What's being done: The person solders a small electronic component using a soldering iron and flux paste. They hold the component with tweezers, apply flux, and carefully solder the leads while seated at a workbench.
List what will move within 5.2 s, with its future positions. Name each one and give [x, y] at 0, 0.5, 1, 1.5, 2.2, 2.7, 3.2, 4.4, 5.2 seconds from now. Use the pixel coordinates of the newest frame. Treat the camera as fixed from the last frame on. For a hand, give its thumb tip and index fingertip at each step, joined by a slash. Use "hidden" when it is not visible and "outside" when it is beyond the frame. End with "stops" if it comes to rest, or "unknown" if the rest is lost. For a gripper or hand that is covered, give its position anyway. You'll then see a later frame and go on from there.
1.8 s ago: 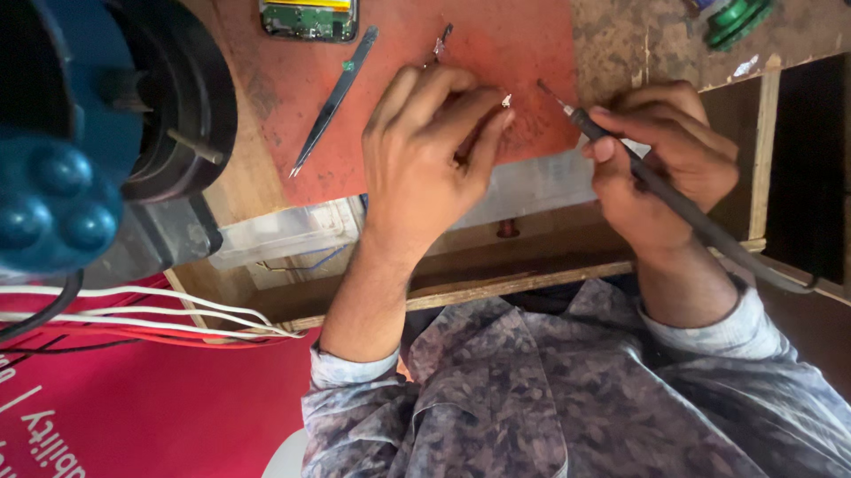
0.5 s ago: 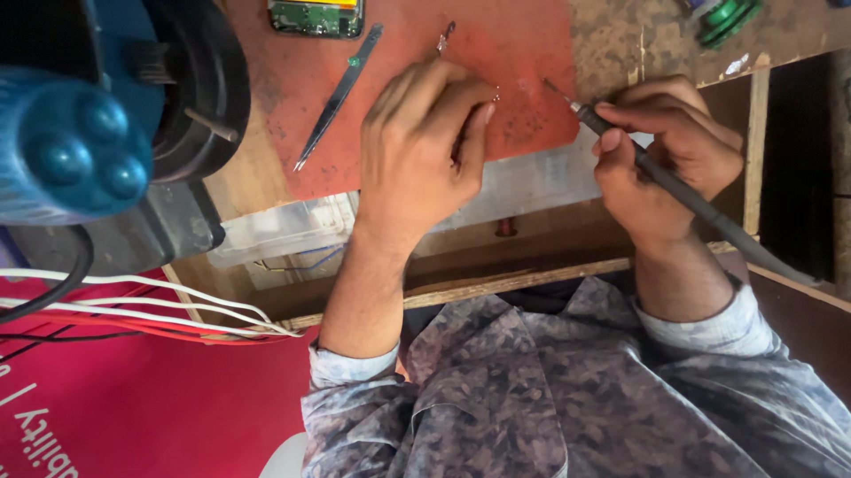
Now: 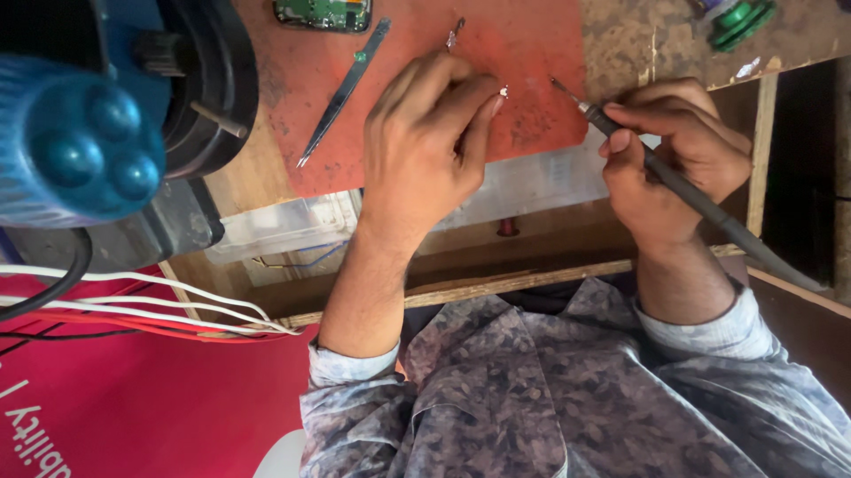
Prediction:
soldering iron: [665, 174] [661, 174] [636, 182] [649, 175] [655, 174] [652, 174] [649, 177] [627, 180] [628, 181]
right hand: [614, 114]/[617, 104] [610, 115]/[611, 105] [579, 145]/[582, 116] [594, 125]/[598, 111] [596, 124]/[607, 114] [593, 118]/[598, 114] [585, 121]/[593, 116] [565, 134]/[569, 116] [567, 136]/[571, 120]

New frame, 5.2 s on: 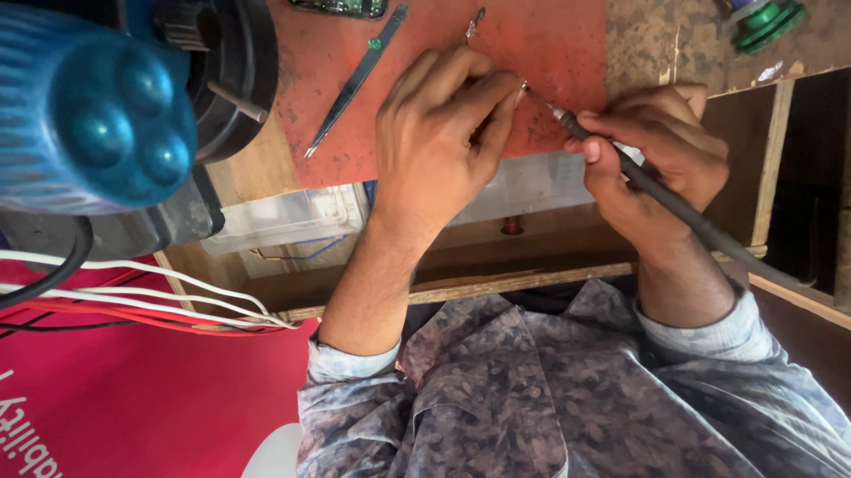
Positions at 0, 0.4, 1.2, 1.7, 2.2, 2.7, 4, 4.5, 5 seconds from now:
soldering iron: [645, 181] [679, 176] [752, 109] [730, 121] [721, 124] [728, 121] [759, 75] [678, 164] [674, 163]
purple flux paste syringe with green plunger: [747, 4] [747, 4] [674, 75] [651, 109] [651, 108] [653, 106] hidden outside outside
right hand: [584, 133]/[589, 116] [641, 118]/[641, 103] [730, 92]/[733, 83] [710, 105]/[707, 105] [701, 100]/[702, 103] [705, 100]/[706, 101] [730, 37]/[761, 7] [611, 114]/[625, 101] [603, 115]/[623, 102]

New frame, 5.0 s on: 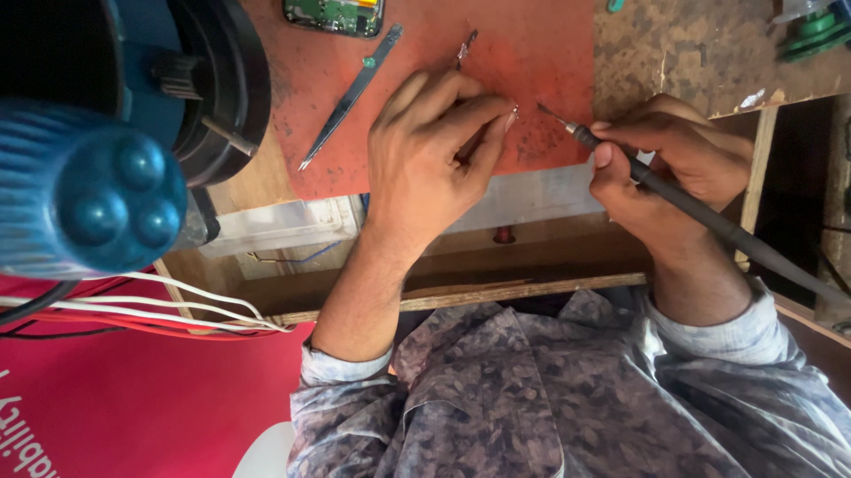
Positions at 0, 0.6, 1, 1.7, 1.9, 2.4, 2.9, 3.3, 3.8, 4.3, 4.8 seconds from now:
soldering iron: [658, 186] [657, 186] [642, 190] [638, 192] [638, 192] [638, 194] [634, 200] [634, 200] [637, 196] stops
right hand: [590, 138]/[610, 125] [592, 139]/[608, 129] [580, 145]/[597, 129] [566, 149]/[584, 133] [571, 152]/[588, 137] [564, 152]/[583, 133] [563, 163]/[583, 143] [562, 163]/[582, 141] [567, 160]/[589, 137] stops

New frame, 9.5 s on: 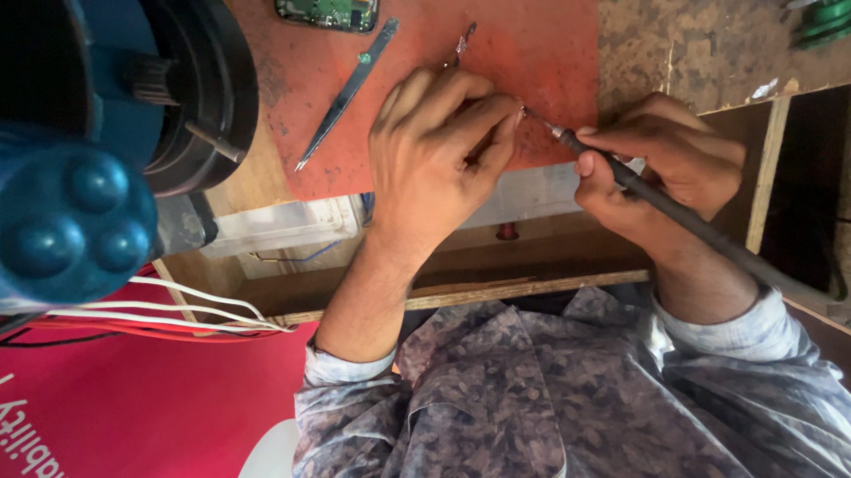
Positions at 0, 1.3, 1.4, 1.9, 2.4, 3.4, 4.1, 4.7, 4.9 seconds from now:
soldering iron: [644, 190] [645, 191] [646, 191] [644, 191] [695, 153] hidden [622, 148] [618, 141] [616, 138]
tiny silver connector: [523, 110] [523, 110] [522, 110] [523, 110] [517, 112] [517, 112] [534, 115] [548, 118] [552, 115]
small narrow dark circuit board: [461, 45] [461, 45] [461, 45] [461, 45] [461, 45] [461, 45] [487, 98] [481, 98] [501, 99]
left hand: [509, 118]/[511, 106] [509, 118]/[511, 106] [509, 118]/[511, 106] [509, 118]/[511, 106] [489, 111]/[503, 93] [427, 91]/[417, 77] [480, 115]/[473, 103] [471, 114]/[465, 105] [492, 116]/[490, 94]
right hand: [578, 152]/[595, 132] [576, 153]/[599, 129] [575, 152]/[596, 130] [576, 147]/[595, 131] [655, 102]/[675, 85] [743, 44]/[751, 34] [560, 110]/[567, 109] [566, 119]/[573, 117] [564, 112]/[575, 110]

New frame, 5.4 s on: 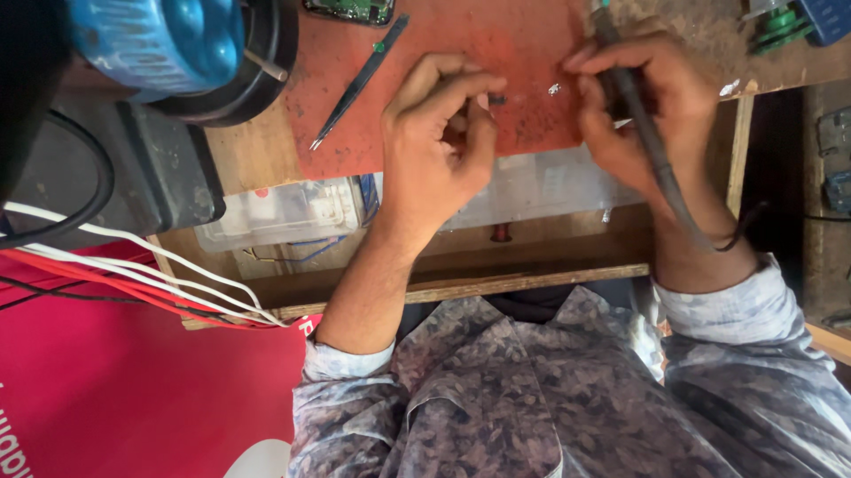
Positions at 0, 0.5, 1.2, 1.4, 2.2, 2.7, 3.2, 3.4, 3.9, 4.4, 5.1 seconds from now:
soldering iron: [637, 113] [612, 121] [611, 129] [611, 134] [597, 146] [591, 145] [594, 153] [600, 143] [602, 135] [598, 137] [629, 94]
tiny silver connector: [555, 89] [551, 91] hidden hidden hidden hidden hidden hidden [535, 117] stops
small narrow dark circuit board: [489, 100] [501, 83] [533, 116] stops
left hand: [474, 105]/[500, 81] [498, 89]/[498, 72] [515, 115]/[513, 86] [518, 114]/[511, 86] [520, 109]/[514, 83] [520, 107]/[511, 85] [521, 109]/[513, 86] [521, 109]/[513, 85] [522, 108]/[514, 84] [521, 108]/[516, 86] [528, 109]/[520, 90]
right hand: [583, 81]/[596, 57] [570, 90]/[571, 85] [553, 115]/[584, 128] [554, 118]/[586, 132] [543, 128]/[559, 139] [538, 128]/[557, 138] [544, 130]/[561, 143] [545, 123]/[568, 133] [542, 125]/[572, 129] [539, 124]/[566, 126] [548, 106]/[600, 70]

